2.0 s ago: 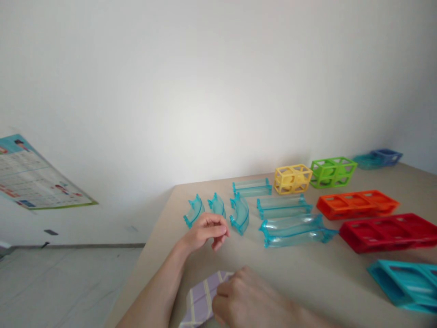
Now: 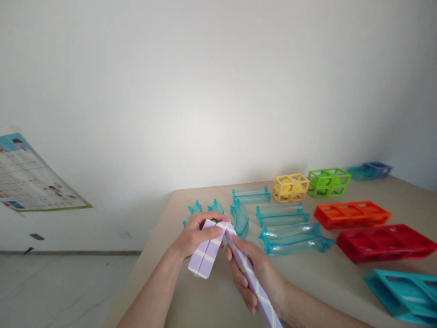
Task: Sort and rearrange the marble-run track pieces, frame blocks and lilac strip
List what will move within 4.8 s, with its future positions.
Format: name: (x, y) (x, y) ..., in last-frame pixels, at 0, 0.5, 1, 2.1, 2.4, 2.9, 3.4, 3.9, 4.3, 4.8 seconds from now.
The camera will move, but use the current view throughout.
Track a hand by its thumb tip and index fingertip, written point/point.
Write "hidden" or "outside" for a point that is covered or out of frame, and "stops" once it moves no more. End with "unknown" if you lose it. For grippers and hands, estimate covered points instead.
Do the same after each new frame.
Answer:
lilac and white snake puzzle strip: (232, 243) (233, 244) (234, 243) (235, 257) (236, 259) (241, 258) (240, 263) (241, 262) (254, 264) (233, 251)
left hand: (224, 230)/(229, 222) (227, 227)/(232, 222) (224, 230)/(230, 220) (227, 225)/(231, 229) (229, 223)/(233, 225) (229, 226)/(233, 223) (231, 224)/(235, 227) (228, 223)/(232, 224) (221, 231)/(229, 235) (223, 227)/(226, 236)
right hand: (234, 233)/(226, 255) (231, 235)/(229, 260) (234, 231)/(228, 259) (229, 234)/(231, 258) (229, 237)/(229, 256) (237, 233)/(229, 252) (230, 239)/(233, 259) (232, 237)/(232, 262) (238, 240)/(243, 271) (227, 252)/(234, 271)

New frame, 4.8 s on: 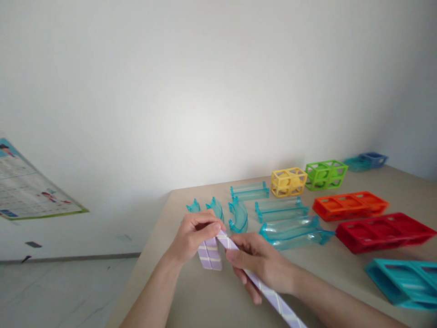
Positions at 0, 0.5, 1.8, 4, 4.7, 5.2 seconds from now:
lilac and white snake puzzle strip: (232, 249) (230, 264) (222, 232) (216, 235) (213, 240) (213, 246)
left hand: (221, 225)/(225, 234) (216, 212)/(219, 220) (208, 209)/(208, 205) unknown
right hand: (226, 250)/(234, 269) (228, 244)/(246, 266) (228, 241)/(216, 261) (230, 233)/(228, 258) (231, 239)/(232, 256) (232, 245)/(232, 264)

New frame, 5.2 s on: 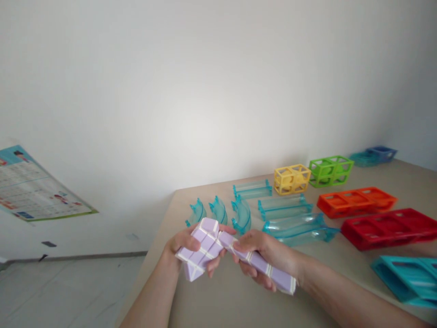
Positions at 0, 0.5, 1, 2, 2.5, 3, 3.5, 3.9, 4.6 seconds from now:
lilac and white snake puzzle strip: (216, 244) (212, 245) (215, 239) (215, 244) (215, 247) (220, 269) (220, 275) (219, 264) (220, 256)
left hand: (202, 246)/(228, 238) (201, 240)/(226, 236) (206, 233)/(231, 220) (205, 234)/(228, 217) (205, 244)/(228, 216) (213, 243)/(225, 232) (227, 249)/(231, 248) (222, 240)/(225, 233) (214, 219)/(224, 216)
right hand: (235, 243)/(235, 261) (233, 253)/(239, 266) (235, 231)/(236, 244) (236, 229)/(230, 245) (234, 229)/(231, 247) (232, 242)/(229, 259) (226, 244)/(232, 266) (226, 240)/(239, 267) (231, 233)/(233, 254)

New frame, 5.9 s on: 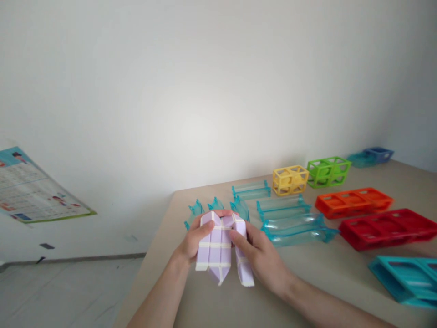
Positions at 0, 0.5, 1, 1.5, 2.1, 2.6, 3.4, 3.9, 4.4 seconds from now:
lilac and white snake puzzle strip: (223, 247) (222, 246) (227, 255) (226, 242) (230, 244) (232, 245) (216, 224) (212, 210) (227, 221)
left hand: (216, 223)/(230, 214) (204, 212)/(229, 213) (227, 228)/(230, 218) (223, 239)/(230, 227) (225, 230)/(230, 219) (223, 228)/(231, 214) (213, 229)/(193, 209) (217, 221)/(218, 207) (229, 227)/(228, 219)
right hand: (231, 230)/(228, 235) (230, 230)/(231, 240) (229, 233)/(234, 243) (229, 250)/(230, 245) (232, 236)/(231, 235) (231, 229)/(235, 246) (242, 265)/(238, 256) (238, 233)/(232, 233) unknown

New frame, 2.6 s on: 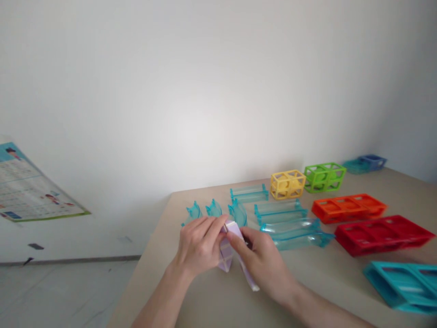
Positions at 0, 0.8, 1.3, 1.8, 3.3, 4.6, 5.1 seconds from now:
lilac and white snake puzzle strip: (229, 248) (214, 226) (210, 212) (224, 224) (219, 215) (229, 225) (220, 213)
left hand: (221, 230)/(229, 217) (210, 231)/(191, 211) (215, 224)/(216, 209) (226, 229)/(225, 222) (226, 226)/(227, 220) (232, 237)/(236, 229) (224, 218)/(224, 210)
right hand: (228, 232)/(232, 249) (239, 269)/(235, 259) (235, 236)/(229, 236) unknown

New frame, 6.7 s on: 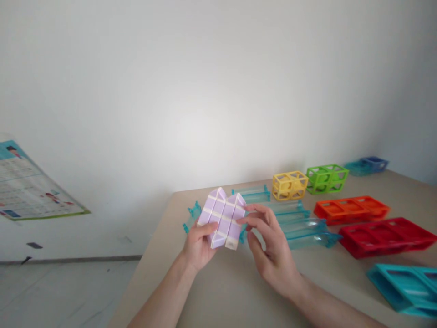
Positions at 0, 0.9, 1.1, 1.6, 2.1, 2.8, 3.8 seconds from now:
lilac and white snake puzzle strip: (223, 217) (240, 207) (229, 213) (228, 226) (235, 222) (239, 224) (247, 253)
left hand: (220, 223)/(222, 203) (225, 219)/(225, 205) (217, 211)/(214, 203) (213, 210)/(220, 214) (224, 220)/(227, 214) (227, 224)/(230, 217) (234, 228)/(237, 224)
right hand: (247, 232)/(239, 223) (245, 220)/(247, 211) (246, 222)/(248, 211) (234, 233)/(233, 227) (246, 221)/(243, 226) (252, 223)/(246, 225) (264, 251)/(259, 254)

